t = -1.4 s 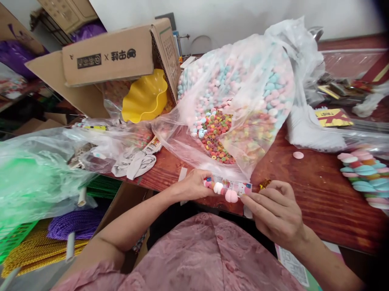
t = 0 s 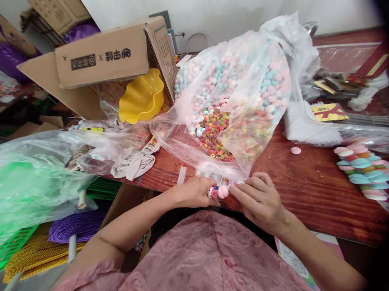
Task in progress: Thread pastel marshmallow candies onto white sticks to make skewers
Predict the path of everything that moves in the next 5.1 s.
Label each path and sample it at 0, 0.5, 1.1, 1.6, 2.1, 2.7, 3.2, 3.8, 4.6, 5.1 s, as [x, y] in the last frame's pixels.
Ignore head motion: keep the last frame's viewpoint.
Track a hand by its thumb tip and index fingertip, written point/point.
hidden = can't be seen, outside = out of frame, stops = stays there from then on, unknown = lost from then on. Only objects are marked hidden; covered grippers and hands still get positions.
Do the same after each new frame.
pink and white marshmallow skewer: [219, 192] [221, 187] [215, 193] [216, 198] [211, 192] [220, 170] [227, 184] [224, 202] [223, 206] [239, 191]
clear printed candy sleeve: [211, 192] [214, 190] [210, 192] [215, 198] [213, 191] [221, 176] [225, 190] [222, 203] [221, 207] [236, 190]
left hand: [218, 204]/[215, 197] [207, 193]/[212, 189] [222, 204]/[212, 197] [225, 209]/[215, 202] [226, 180]/[229, 185] [221, 160]/[223, 165] [233, 172]/[235, 180] [244, 193]/[226, 202] [235, 203]/[227, 213] [235, 192]/[231, 203]
right hand: [240, 192]/[230, 192] [247, 189]/[237, 191] [234, 199]/[223, 198] [225, 199]/[221, 204] [245, 185]/[238, 187] [224, 178]/[228, 167] [233, 170]/[229, 174] [249, 194]/[241, 192] [244, 204]/[240, 207] [280, 185]/[279, 180]

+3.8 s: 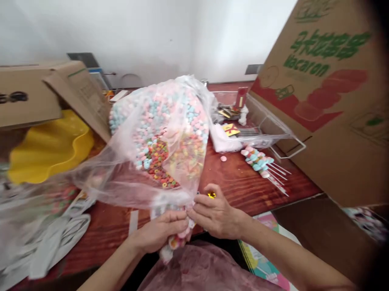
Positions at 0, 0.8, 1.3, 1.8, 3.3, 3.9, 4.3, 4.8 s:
pink and white marshmallow skewer: [179, 238] [182, 240] [194, 214] [191, 211] [193, 212] [192, 207] [191, 207] [191, 201]
clear printed candy sleeve: [177, 240] [180, 242] [191, 214] [191, 211] [192, 211] [191, 208] [191, 208] [191, 202]
gold twist tie: hidden hidden hidden [215, 180] [193, 212] [188, 207] [185, 204] [181, 200]
left hand: [192, 219]/[182, 234] [192, 230]/[188, 244] [190, 217]/[190, 230] [188, 214]/[189, 224] [189, 217]/[194, 222] [188, 211]/[192, 217] [188, 211]/[192, 217] [187, 208]/[191, 214]
right hand: [197, 217]/[192, 217] [198, 227]/[198, 231] [222, 192]/[221, 188] [220, 177]/[216, 179] [196, 211]/[194, 213] [196, 210]/[194, 215] [194, 211]/[193, 213] [195, 215]/[184, 209]

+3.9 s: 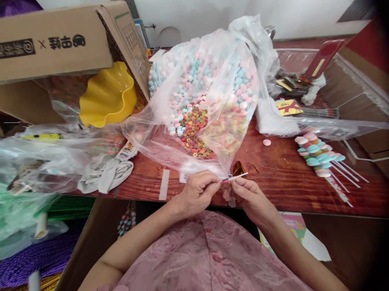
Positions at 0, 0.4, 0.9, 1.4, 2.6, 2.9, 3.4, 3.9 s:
pink and white marshmallow skewer: [224, 180] [223, 180] [224, 174] [219, 181] [206, 217] [226, 182] [241, 209] [136, 240]
clear printed candy sleeve: [223, 181] [222, 181] [223, 175] [218, 182] [195, 212] [210, 212] [246, 214] [134, 249]
gold twist tie: [219, 179] [216, 175] [212, 171] [210, 175] [214, 219] hidden hidden hidden
left hand: [220, 183]/[223, 190] [219, 183]/[222, 190] [218, 180]/[221, 186] [218, 183]/[213, 192] [209, 226]/[204, 223] [222, 210]/[215, 204] [219, 192]/[219, 168] [142, 223]/[152, 197]
right hand: [230, 184]/[223, 188] [226, 185]/[222, 186] [226, 189]/[216, 180] [221, 192]/[220, 176] [221, 218]/[218, 223] [231, 196]/[228, 202] [214, 192]/[218, 204] [143, 217]/[149, 215]

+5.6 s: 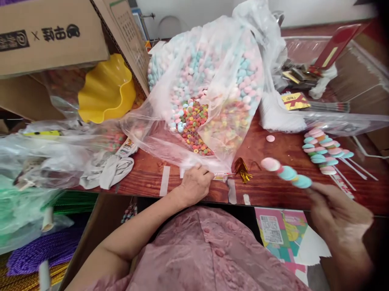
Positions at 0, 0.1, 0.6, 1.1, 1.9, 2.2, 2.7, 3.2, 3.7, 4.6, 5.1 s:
blue and pink marshmallow skewer: hidden [270, 179] [263, 185] [264, 188] [250, 195] [236, 195] [222, 190] [214, 182] [210, 183] [209, 180] [211, 184]
clear printed candy sleeve: [214, 174] [214, 174] [214, 177] [219, 183] [218, 186] [221, 189] [214, 191] [200, 183] [201, 182] [201, 180] [205, 184]
left hand: [209, 178]/[209, 180] [209, 178]/[210, 179] [206, 181]/[207, 183] [210, 183]/[209, 183] [215, 186]/[214, 185] [221, 192]/[219, 186] [232, 212]/[231, 171] [204, 208]/[206, 175] [201, 188]/[201, 180] [208, 192]/[201, 181] [207, 196]/[205, 185]

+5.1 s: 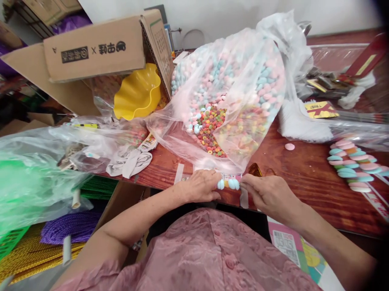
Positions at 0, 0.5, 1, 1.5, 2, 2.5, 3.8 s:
clear printed candy sleeve: [218, 184] [224, 192] [218, 184] [221, 184] [217, 186] [223, 186] [220, 194]
left hand: [219, 196]/[217, 186] [231, 204]/[228, 193] [228, 201]/[226, 191] [225, 197]/[220, 186] [223, 198]/[221, 186] [235, 193]/[234, 185] [239, 178]/[235, 186]
right hand: [248, 185]/[245, 189] [239, 192]/[235, 197] [256, 182]/[247, 183] [258, 178]/[252, 185] [258, 184]/[250, 188] [244, 182]/[239, 187] [247, 178]/[239, 169]

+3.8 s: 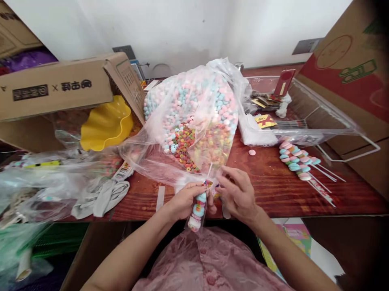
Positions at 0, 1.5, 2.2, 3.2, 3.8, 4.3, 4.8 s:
blue and pink marshmallow skewer: [199, 205] [210, 195] [207, 191] [202, 198] [206, 189] [212, 202] [192, 242]
clear printed candy sleeve: [198, 212] [209, 198] [206, 192] [201, 201] [205, 192] [212, 204] [185, 241]
gold twist tie: hidden [225, 191] [208, 194] [206, 194] [206, 193] [209, 202] [208, 228]
left hand: [211, 192]/[210, 200] [214, 187]/[215, 195] [204, 194]/[204, 206] [207, 192]/[209, 201] [206, 191]/[210, 196] [207, 203]/[206, 213] [211, 252]/[204, 249]
right hand: [219, 190]/[210, 183] [231, 185]/[227, 188] [209, 194]/[203, 192] [208, 193]/[205, 193] [207, 193]/[209, 194] [210, 202]/[209, 208] [218, 244]/[207, 246]

